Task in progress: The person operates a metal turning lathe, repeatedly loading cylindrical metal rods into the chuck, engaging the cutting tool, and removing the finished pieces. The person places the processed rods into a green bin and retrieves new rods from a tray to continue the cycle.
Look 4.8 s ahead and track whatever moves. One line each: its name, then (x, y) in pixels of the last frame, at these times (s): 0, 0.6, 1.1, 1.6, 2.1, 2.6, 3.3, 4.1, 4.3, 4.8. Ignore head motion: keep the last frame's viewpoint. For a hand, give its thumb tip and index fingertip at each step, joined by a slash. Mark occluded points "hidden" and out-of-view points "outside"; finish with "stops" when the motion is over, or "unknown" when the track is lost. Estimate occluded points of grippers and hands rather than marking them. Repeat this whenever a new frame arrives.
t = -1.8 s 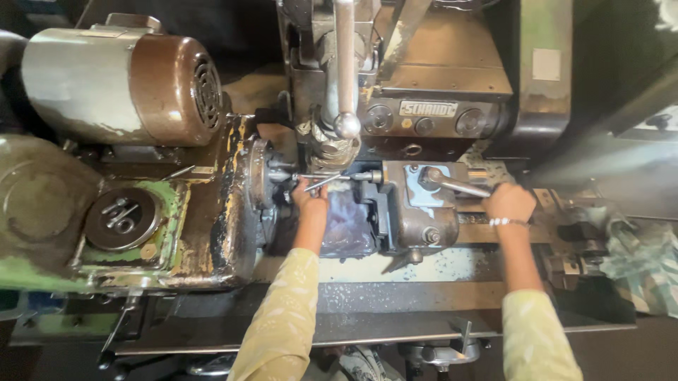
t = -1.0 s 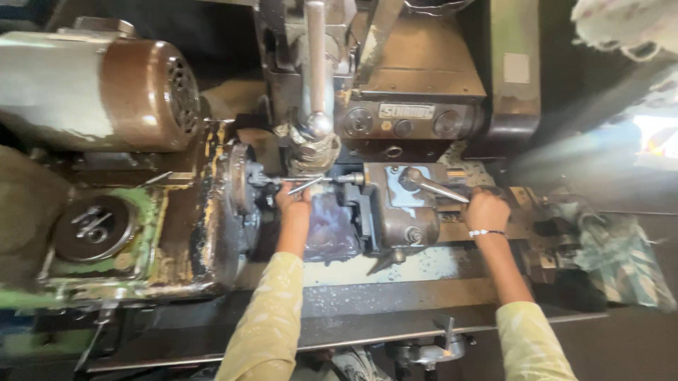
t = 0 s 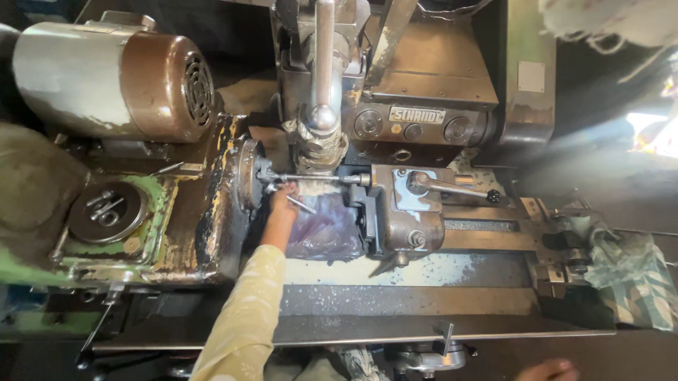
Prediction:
slim steel rod: (298, 203) (202, 292) outside outside outside outside outside hidden hidden hidden
small steel drive dog clamp: (274, 189) (202, 286) (187, 379) outside outside outside outside outside outside hidden
left hand: (288, 181)/(286, 180) (225, 288)/(214, 284) (211, 362)/outside outside outside outside outside outside outside outside
right hand: (535, 327)/(537, 327) (405, 322)/(407, 317) (254, 369)/outside (249, 380)/outside outside outside outside outside outside outside

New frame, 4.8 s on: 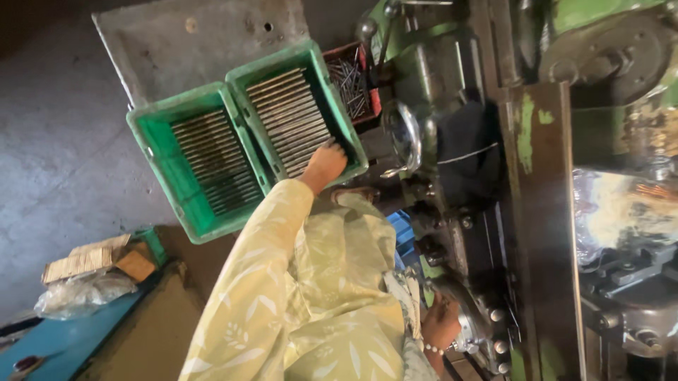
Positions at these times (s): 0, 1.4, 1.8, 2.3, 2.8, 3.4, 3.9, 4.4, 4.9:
slim steel rod: hidden (253, 159) (413, 222) (504, 301) outside (544, 322) (632, 369) outside (631, 280)
small steel drive dog clamp: hidden hidden (458, 231) (526, 324) (528, 361) (584, 343) (647, 378) outside (672, 268)
left hand: (341, 165)/(338, 166) (257, 172)/(255, 162) (428, 224)/(430, 217) (524, 294)/(506, 305) outside (580, 313)/(559, 318) outside outside outside/(661, 275)
right hand: (437, 297)/(442, 298) (427, 300)/(431, 298) (470, 252)/(472, 250) (516, 331)/(534, 337) (515, 347)/(501, 346) outside outside outside outside

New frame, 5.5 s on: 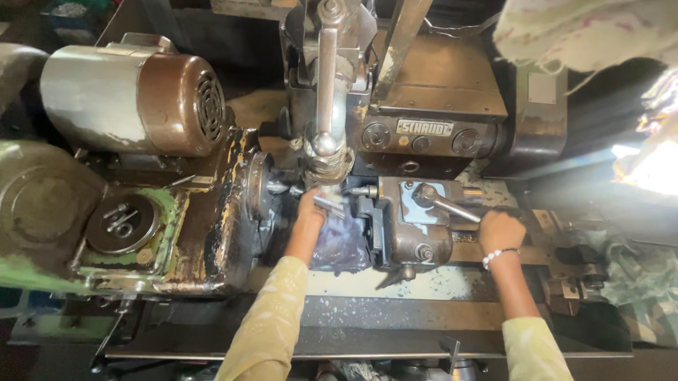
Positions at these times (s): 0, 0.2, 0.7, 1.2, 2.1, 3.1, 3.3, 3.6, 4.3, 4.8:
slim steel rod: (316, 193) (330, 219) (317, 209) (323, 207) (321, 194) (315, 203) (316, 196) (320, 190) (318, 191) (311, 209)
slim steel rod: (329, 205) (326, 214) (312, 199) (317, 200) (320, 187) (313, 197) (316, 188) stops
small steel drive dog clamp: (317, 199) (299, 203) (288, 201) (291, 199) (294, 190) (285, 196) (290, 189) stops
small steel drive dog clamp: (296, 190) (296, 210) (284, 211) (288, 209) (287, 206) (281, 213) (282, 207) stops
left hand: (315, 184)/(316, 184) (311, 196)/(308, 193) (300, 194)/(297, 196) (304, 195)/(305, 196) (299, 189)/(303, 188) (296, 193)/(296, 192) (296, 189)/(300, 187) (298, 187)/(300, 186) (296, 189)/(299, 188) (290, 199)/(292, 195)
right hand: (490, 221)/(492, 224) (489, 211)/(494, 211) (482, 212)/(489, 209) (483, 211)/(490, 207) (482, 226)/(491, 226) (494, 223)/(518, 211) (481, 213)/(510, 202) (478, 217)/(488, 210) (480, 226)/(487, 222) (541, 295)/(568, 291)

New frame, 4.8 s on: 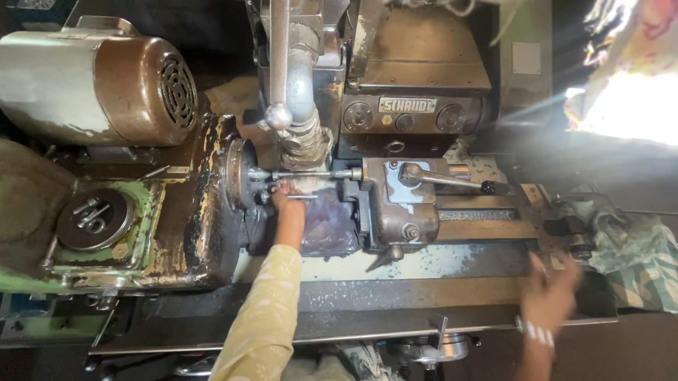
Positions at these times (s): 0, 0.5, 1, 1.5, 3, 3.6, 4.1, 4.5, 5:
slim steel rod: (298, 197) (288, 195) outside outside outside outside hidden hidden hidden
small steel drive dog clamp: (267, 196) (268, 170) outside outside outside outside outside outside outside
left hand: (276, 188)/(277, 184) (282, 171)/(283, 171) (186, 366)/(184, 369) outside outside outside outside outside outside
right hand: (529, 265)/(555, 259) (430, 358)/(435, 356) (366, 346)/(367, 346) (275, 380)/outside outside outside outside outside outside

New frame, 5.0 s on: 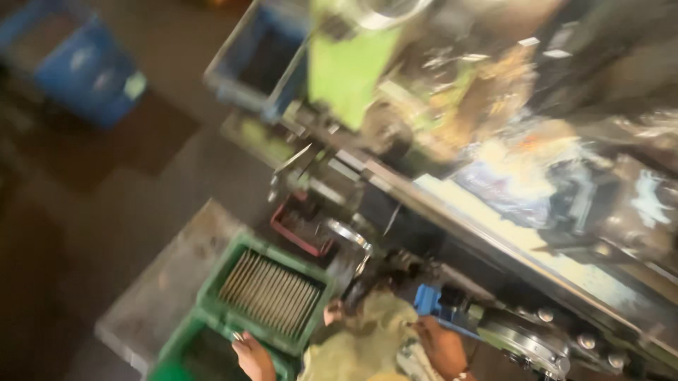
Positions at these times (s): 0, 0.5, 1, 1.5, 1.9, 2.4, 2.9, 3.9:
slim steel rod: (239, 339) (406, 293) (429, 298) (448, 289) (475, 296) (496, 286) (538, 270) (555, 262)
small steel drive dog clamp: (415, 326) (430, 293) (446, 301) (460, 291) (497, 297) (503, 286) (523, 270) (577, 258)
left hand: (245, 321)/(243, 324) (412, 299)/(416, 280) (441, 296)/(445, 285) (449, 275)/(456, 281) (479, 279)/(478, 281) (506, 291)/(501, 284) (559, 277)/(549, 272) (592, 271)/(572, 274)
right hand: (416, 329)/(420, 321) (451, 308)/(453, 306) (463, 314)/(471, 313) (470, 305)/(478, 301) (514, 309)/(519, 308) (527, 300)/(516, 299) (550, 294)/(538, 305) (615, 279)/(636, 286)

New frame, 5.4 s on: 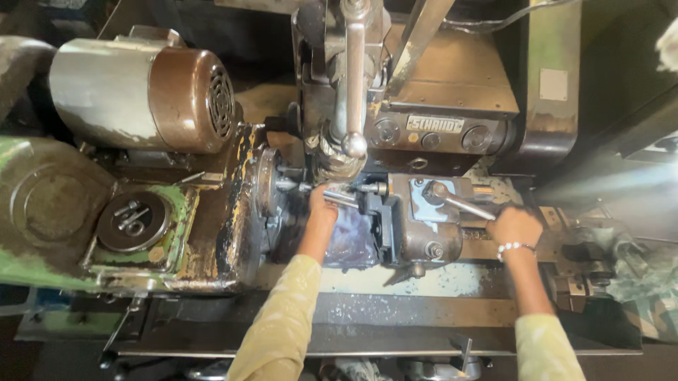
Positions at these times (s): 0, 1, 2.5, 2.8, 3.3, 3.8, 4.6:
slim steel rod: (328, 187) (332, 209) (324, 218) (286, 224) outside outside outside
slim steel rod: (340, 198) (329, 196) (326, 188) (326, 188) (326, 188) (326, 188) hidden
small steel drive dog clamp: (303, 187) (296, 211) (299, 195) (286, 219) outside outside outside
small steel drive dog clamp: (321, 194) (303, 193) (298, 186) (298, 186) (298, 186) (298, 186) hidden
left hand: (324, 182)/(324, 181) (309, 189)/(308, 188) (309, 190)/(312, 192) (295, 227)/(288, 226) (207, 352)/(194, 356) outside outside
right hand: (491, 222)/(503, 221) (493, 207)/(499, 200) (541, 264)/(544, 267) (526, 374)/(514, 370) (364, 353)/(356, 360) (287, 378)/outside outside

